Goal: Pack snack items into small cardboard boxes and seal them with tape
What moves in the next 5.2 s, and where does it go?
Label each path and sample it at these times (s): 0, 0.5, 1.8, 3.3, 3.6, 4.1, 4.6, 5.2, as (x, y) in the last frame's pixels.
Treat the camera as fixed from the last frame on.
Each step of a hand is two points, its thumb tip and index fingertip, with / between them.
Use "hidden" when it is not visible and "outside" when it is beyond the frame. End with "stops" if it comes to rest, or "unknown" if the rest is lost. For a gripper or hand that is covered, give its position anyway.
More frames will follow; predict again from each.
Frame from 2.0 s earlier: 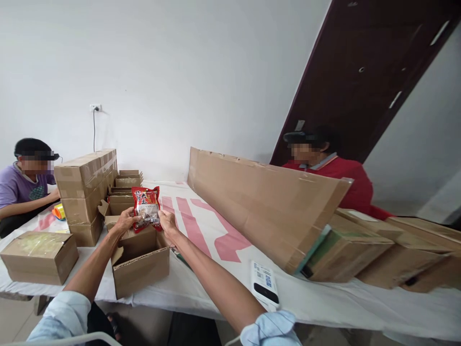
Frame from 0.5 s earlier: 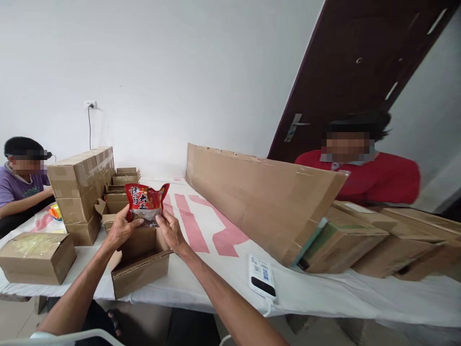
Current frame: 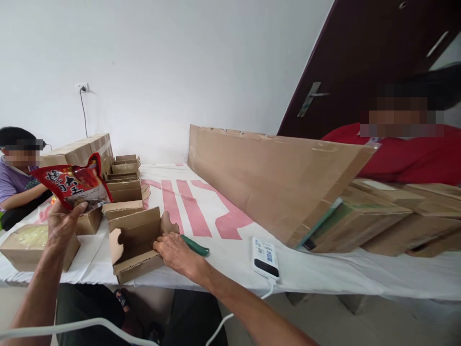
red snack bag: (74, 185) (102, 189) (127, 213) (127, 217) (129, 211) (129, 198) (129, 196) (126, 201)
empty open cardboard box: (139, 245) (142, 256) (138, 246) (138, 246) (138, 246) (138, 246) (138, 246) (140, 252)
open cardboard box with notched flaps: (125, 197) (125, 197) (125, 197) (125, 197) (128, 190) (130, 180) stops
left hand: (88, 202)/(78, 194) (106, 204)/(99, 196) (118, 221)/(120, 219) (122, 220)/(123, 211) (123, 215)/(125, 205) (127, 202)/(128, 193) (127, 202)/(128, 192) (130, 234)/(128, 225)
right hand: (162, 250)/(158, 256) (160, 276)/(158, 275) (170, 223)/(169, 215) (170, 240)/(160, 237) (172, 239)/(162, 234) (173, 238)/(162, 233) (171, 239)/(161, 234) (166, 238)/(159, 241)

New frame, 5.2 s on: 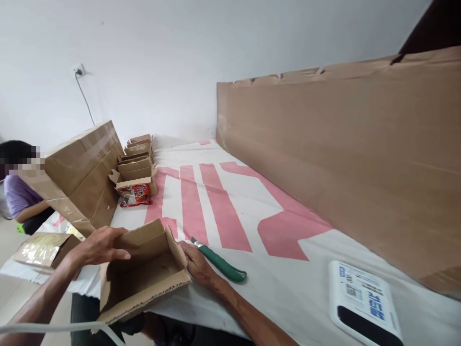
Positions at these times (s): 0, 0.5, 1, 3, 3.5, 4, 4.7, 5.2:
empty open cardboard box: (143, 270) (145, 275) (133, 275) (126, 206) hidden hidden (115, 217) (115, 217)
left hand: (126, 252)/(127, 237) (147, 291)/(142, 272) (139, 302)/(148, 285) (133, 215)/(131, 213) unknown
right hand: (175, 252)/(169, 252) (177, 257)/(177, 264) (177, 261)/(174, 263) (177, 265)/(173, 256) (177, 264)/(173, 256) (210, 258)/(209, 253) (211, 259)/(212, 257) (211, 260)/(212, 257)

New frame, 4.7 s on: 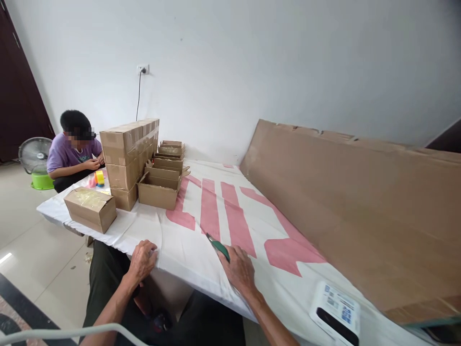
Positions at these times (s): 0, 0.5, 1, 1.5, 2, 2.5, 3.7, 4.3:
small cardboard box with taped top: (91, 209) (91, 209) (93, 210) (117, 222) (155, 233) (161, 234) (172, 236) (173, 236)
green utility knife: (220, 248) (220, 248) (220, 248) (220, 248) (219, 246) (222, 244) (208, 237) (210, 234)
left hand: (154, 253)/(157, 251) (100, 223)/(95, 225) (79, 195)/(72, 198) (101, 207)/(97, 207) (135, 222)/(133, 213) (139, 220)/(137, 214) (145, 222)/(144, 222) (149, 222)/(148, 220)
right hand: (222, 251)/(222, 250) (221, 251)/(221, 251) (221, 252)/(222, 251) (221, 251)/(222, 250) (222, 250)/(222, 252) (221, 246)/(222, 249) (205, 239)/(203, 241) (206, 238)/(204, 240)

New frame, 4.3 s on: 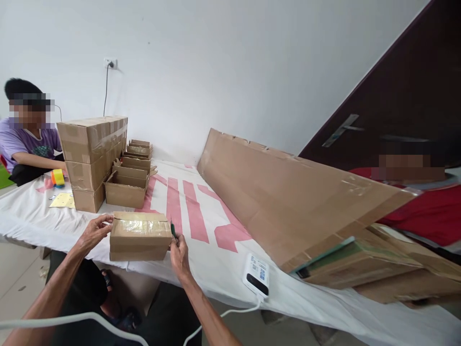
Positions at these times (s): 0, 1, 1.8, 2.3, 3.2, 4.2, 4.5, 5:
green utility knife: (174, 231) (175, 231) (172, 233) (177, 238) (180, 237) (147, 230) (139, 226) (171, 219)
left hand: (116, 226)/(115, 223) (120, 231)/(124, 224) (117, 231)/(121, 223) (115, 233)/(119, 224) (114, 239)/(118, 227) stops
right hand: (171, 235)/(169, 236) (173, 237)/(171, 239) (174, 233)/(170, 242) (177, 242)/(174, 247) (180, 240)/(176, 240) (150, 232)/(143, 230) (145, 227)/(142, 226) (174, 218)/(174, 220)

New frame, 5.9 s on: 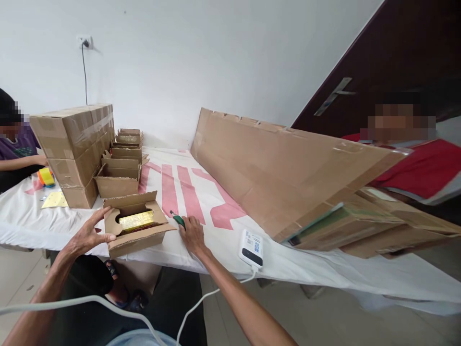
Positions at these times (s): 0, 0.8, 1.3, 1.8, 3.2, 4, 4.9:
green utility knife: (179, 220) (186, 227) (186, 227) (186, 227) (186, 227) (186, 227) (178, 220)
right hand: (182, 224)/(180, 220) (151, 230)/(155, 214) (152, 233)/(156, 215) (147, 232)/(153, 213) (148, 231)/(151, 212) (153, 223)/(154, 207) (181, 224)/(179, 223)

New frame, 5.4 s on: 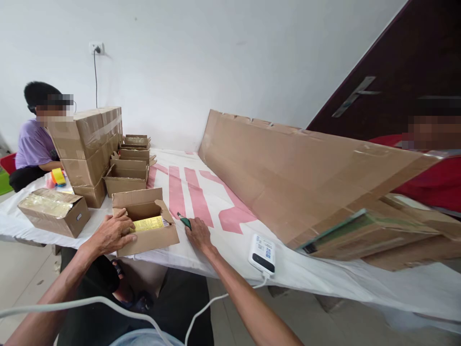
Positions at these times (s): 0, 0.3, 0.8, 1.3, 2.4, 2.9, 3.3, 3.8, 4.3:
green utility knife: (185, 222) (186, 221) (197, 230) (197, 230) (197, 230) (197, 230) hidden hidden hidden
yellow snack box: (148, 225) (148, 225) (148, 225) (148, 219) (144, 205) (152, 197) (141, 184) (138, 176) (142, 162)
left hand: (137, 236)/(135, 234) (137, 242)/(133, 245) (136, 241)/(130, 238) (120, 228)/(109, 231) (130, 219)/(127, 199) (139, 208)/(135, 196) (131, 197)/(123, 187) (133, 188)/(126, 182) (136, 174)/(131, 169)
right hand: (188, 226)/(187, 225) (188, 221)/(185, 217) (155, 222)/(157, 224) (160, 229)/(162, 220) (160, 203)/(156, 192) (172, 188)/(170, 179) (163, 205)/(158, 199) (153, 182)/(149, 177) (155, 172)/(152, 167)

